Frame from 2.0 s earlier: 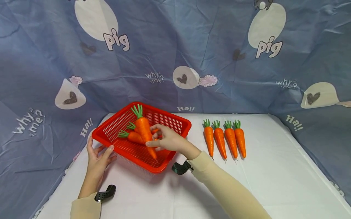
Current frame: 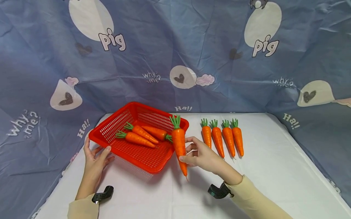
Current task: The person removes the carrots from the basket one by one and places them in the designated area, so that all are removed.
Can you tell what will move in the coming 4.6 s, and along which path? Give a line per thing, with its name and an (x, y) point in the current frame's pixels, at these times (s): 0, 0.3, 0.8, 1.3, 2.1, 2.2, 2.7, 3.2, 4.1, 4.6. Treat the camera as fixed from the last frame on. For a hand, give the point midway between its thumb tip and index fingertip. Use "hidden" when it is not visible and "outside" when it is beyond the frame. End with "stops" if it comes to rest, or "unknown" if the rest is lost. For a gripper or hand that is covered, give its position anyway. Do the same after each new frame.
orange toy carrot with green top: (180, 147) (185, 152) (196, 156) (206, 163) (213, 175) (213, 177) (215, 183) stops
right hand: (178, 151) (183, 155) (194, 158) (204, 164) (210, 176) (211, 177) (213, 183) (213, 182) stops

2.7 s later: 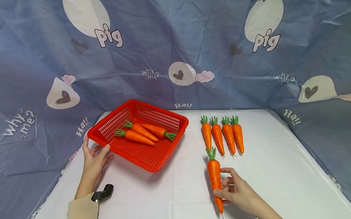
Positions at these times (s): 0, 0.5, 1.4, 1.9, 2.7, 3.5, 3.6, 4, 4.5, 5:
right hand: (213, 181) (213, 180) (213, 178) (213, 178) (215, 175) (210, 164) (209, 163) (204, 159) (194, 153) (184, 144)

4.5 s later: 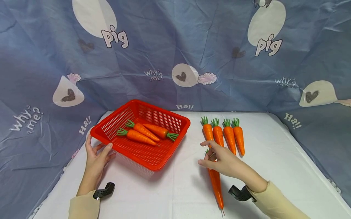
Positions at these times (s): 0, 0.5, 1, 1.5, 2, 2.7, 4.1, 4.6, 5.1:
orange toy carrot with green top: (138, 137) (138, 137) (138, 137) (138, 137) (138, 137) (138, 137) (135, 144) stops
right hand: (196, 154) (186, 144) (173, 136) (161, 129) (153, 126) (143, 130) (135, 142) (134, 146) (136, 147)

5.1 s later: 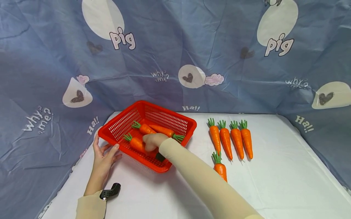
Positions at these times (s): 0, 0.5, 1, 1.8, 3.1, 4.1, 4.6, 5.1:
orange toy carrot with green top: (140, 146) (141, 141) (142, 134) (152, 127) (169, 125) (187, 131) (197, 135) (210, 138)
right hand: (142, 148) (142, 144) (143, 138) (153, 132) (170, 132) (187, 138) (197, 141) (209, 145)

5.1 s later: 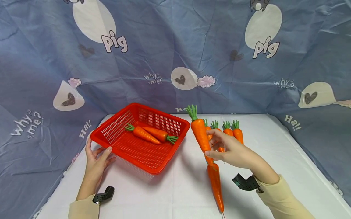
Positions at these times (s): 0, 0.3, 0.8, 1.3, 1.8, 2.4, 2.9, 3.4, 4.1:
orange toy carrot with green top: (202, 137) (207, 141) (218, 146) (231, 154) (237, 168) (236, 182) (235, 187) (234, 189) (231, 188)
right hand: (201, 144) (207, 148) (217, 152) (230, 160) (235, 173) (235, 186) (234, 192) (233, 194) (231, 193)

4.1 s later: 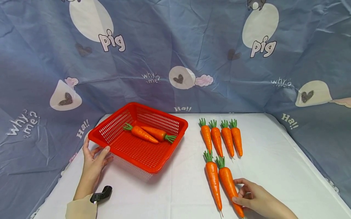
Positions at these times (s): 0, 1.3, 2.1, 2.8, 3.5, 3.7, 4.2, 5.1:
orange toy carrot with green top: (229, 187) (232, 194) stops
right hand: (229, 192) (232, 183) (229, 174) (218, 164) (201, 153) (194, 147) (179, 137) (157, 129)

